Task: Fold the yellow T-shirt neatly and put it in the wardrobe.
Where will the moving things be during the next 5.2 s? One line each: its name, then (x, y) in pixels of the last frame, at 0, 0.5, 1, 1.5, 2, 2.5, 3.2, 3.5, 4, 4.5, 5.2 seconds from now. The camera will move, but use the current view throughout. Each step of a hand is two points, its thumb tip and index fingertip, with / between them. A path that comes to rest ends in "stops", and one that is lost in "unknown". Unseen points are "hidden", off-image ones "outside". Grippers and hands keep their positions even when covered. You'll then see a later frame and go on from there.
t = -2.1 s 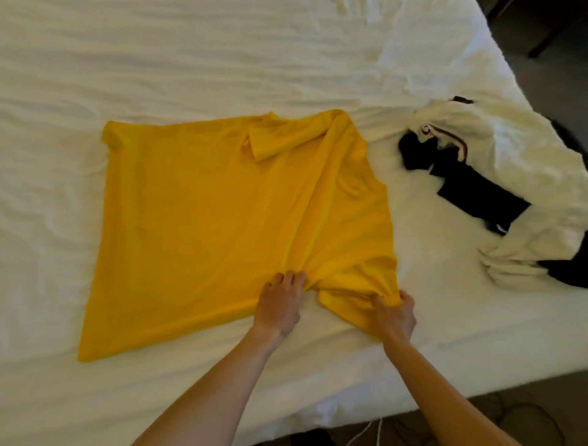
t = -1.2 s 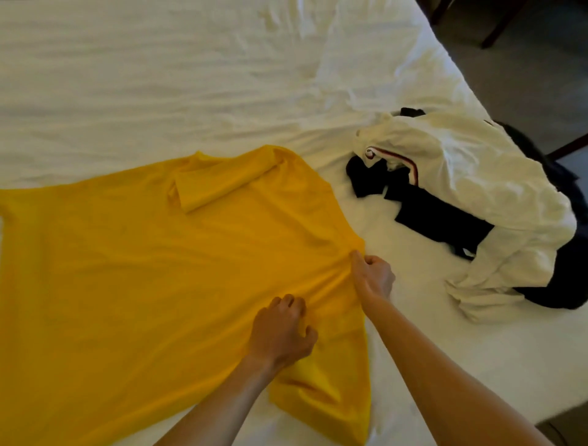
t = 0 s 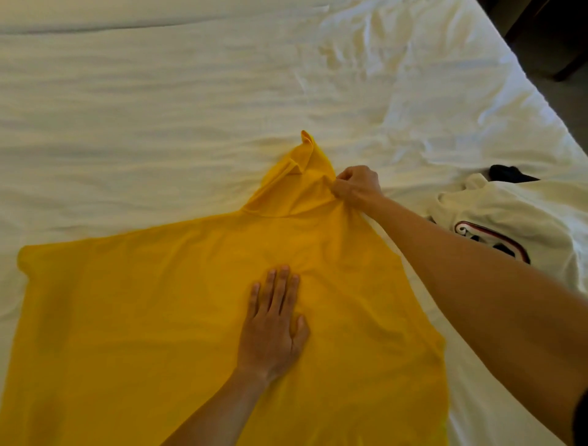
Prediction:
yellow T-shirt: (234, 336) (231, 370) (231, 370) (231, 370) (231, 370) (214, 403) (207, 356) (206, 353) (219, 348) (219, 341) (191, 360)
left hand: (302, 318)/(293, 276) (302, 313)/(289, 277) (270, 407)/(246, 363) outside outside outside (285, 413)/(280, 406) (279, 418)/(272, 395) outside outside outside
right hand: (335, 181)/(338, 181) (388, 276)/(411, 251) (298, 427)/(301, 381) outside/(221, 426) outside outside (410, 405)/(422, 374) (428, 393)/(427, 366) outside/(213, 445) (215, 425)/(220, 387) outside

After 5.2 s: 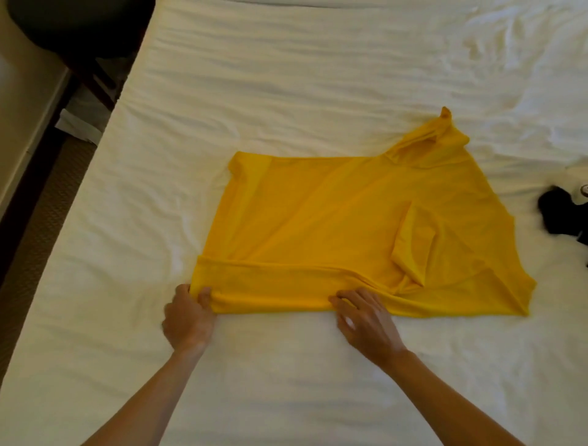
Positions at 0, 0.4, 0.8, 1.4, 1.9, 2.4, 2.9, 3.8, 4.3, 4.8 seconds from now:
yellow T-shirt: (363, 235) (362, 239) (364, 237) (386, 239) (385, 240) (377, 241) (368, 242) (362, 239) (380, 235) (380, 235)
left hand: (206, 287)/(188, 294) (377, 265)/(366, 261) (410, 245)/(400, 244) (470, 318)/(467, 302) (453, 324)/(467, 306) (434, 297)/(427, 289) (426, 301)/(429, 287) (407, 256)/(398, 254) (377, 304)/(368, 274) (235, 276)/(227, 254)
right hand: (339, 312)/(333, 300) (460, 277)/(467, 252) (498, 290)/(503, 299) (522, 302)/(518, 299) (538, 310)/(532, 309) (478, 255)/(477, 248) (472, 214)/(476, 214) (507, 281)/(507, 270) (415, 303)/(417, 274) (332, 298)/(336, 269)

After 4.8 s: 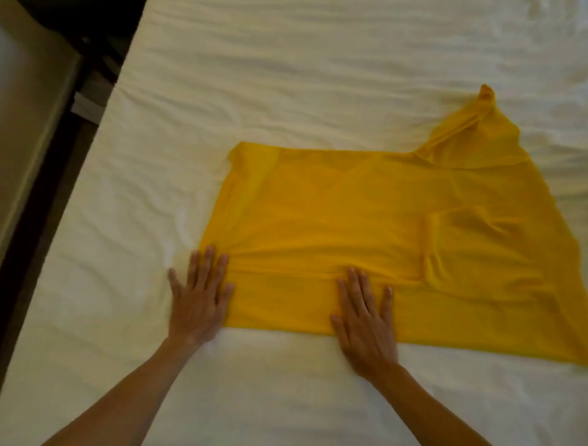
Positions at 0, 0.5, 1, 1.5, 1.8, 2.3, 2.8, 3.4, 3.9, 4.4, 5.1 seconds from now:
yellow T-shirt: (395, 244) (387, 237) (379, 238) (377, 251) (382, 263) (387, 265) (360, 268) (373, 259) (366, 264) (373, 275) (378, 268)
left hand: (230, 283)/(223, 256) (244, 160)/(223, 160) (226, 153)/(221, 128) (238, 176)/(238, 167) (224, 237)/(227, 218) (241, 243)/(226, 208) (466, 206)/(439, 186) (461, 223)/(452, 211) (473, 290)/(468, 285) (466, 301)/(462, 288) (453, 248)/(445, 239)
right hand: (336, 313)/(343, 279) (345, 185)/(336, 164) (333, 178)/(333, 144) (364, 181)/(366, 177) (374, 228)/(373, 222) (376, 243)/(372, 226) (492, 167)/(490, 148) (555, 228)/(561, 217) (527, 295)/(528, 291) (527, 288)/(527, 289) (547, 266)/(550, 272)

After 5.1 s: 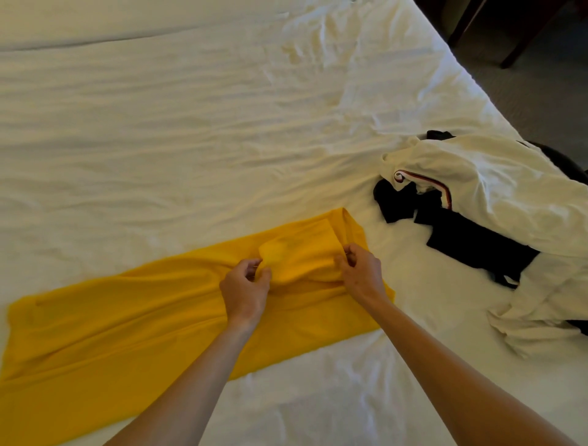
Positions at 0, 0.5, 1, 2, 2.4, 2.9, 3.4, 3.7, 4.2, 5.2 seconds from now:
yellow T-shirt: (202, 313) (201, 319) (196, 321) (172, 326) (165, 325) (172, 326) (172, 326) (172, 326) (172, 326) (136, 344)
left hand: (266, 268)/(260, 261) (206, 303)/(209, 290) (118, 332)/(126, 311) (11, 291)/(15, 314) outside/(7, 308) (92, 325)/(87, 293) (150, 310)/(156, 280) (111, 334)/(108, 303) (133, 371)/(136, 334) (13, 304)/(28, 290)
right hand: (339, 256)/(341, 261) (253, 295)/(247, 287) (209, 293)/(206, 291) (113, 362)/(110, 319) (117, 364)/(118, 318) (121, 360)/(118, 312) (193, 302)/(204, 275) (205, 311)/(214, 280) (182, 350)/(194, 313) (71, 395)/(56, 402)

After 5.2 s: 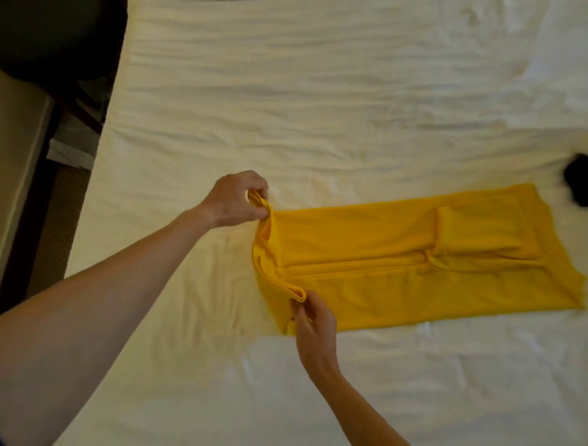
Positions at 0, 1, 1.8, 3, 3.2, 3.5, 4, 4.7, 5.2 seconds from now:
yellow T-shirt: (404, 262) (444, 258) (416, 269) (455, 265) (458, 265) (448, 265) (421, 290) (429, 304) (429, 304)
left hand: (266, 214)/(266, 207) (365, 208)/(372, 191) (273, 235)/(271, 236) (472, 197)/(472, 188) (464, 193)/(449, 203) (433, 208)/(413, 213) (364, 278)/(362, 299) (410, 311)/(392, 281) (411, 305)/(393, 286)
right hand: (295, 299)/(288, 301) (383, 303)/(398, 292) (287, 332)/(291, 337) (533, 300)/(531, 299) (509, 314)/(505, 325) (443, 304)/(442, 307) (476, 289)/(466, 299) (425, 322)/(426, 288) (497, 307)/(496, 303)

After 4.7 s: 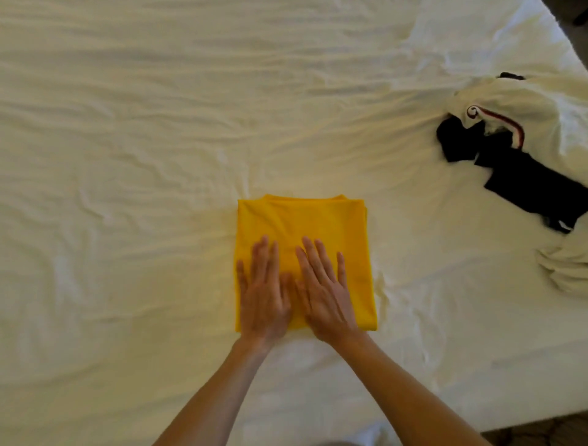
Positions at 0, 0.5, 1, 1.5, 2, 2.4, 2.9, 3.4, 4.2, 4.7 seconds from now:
yellow T-shirt: (303, 263) (303, 263) (310, 267) (384, 253) (305, 275) (274, 294) (276, 290) (277, 290) hidden hidden
left hand: (285, 271)/(272, 245) (282, 265)/(271, 249) (347, 223)/(380, 219) (397, 185)/(400, 191) (233, 237)/(238, 238) (210, 281)/(202, 271) (206, 263)/(201, 269) (220, 275)/(222, 268) unknown
right hand: (298, 279)/(301, 248) (367, 260)/(372, 256) (349, 293)/(356, 298) (428, 278)/(440, 286) (243, 337)/(255, 324) (334, 265)/(345, 254) (340, 249)/(344, 256) (320, 255)/(327, 258) unknown

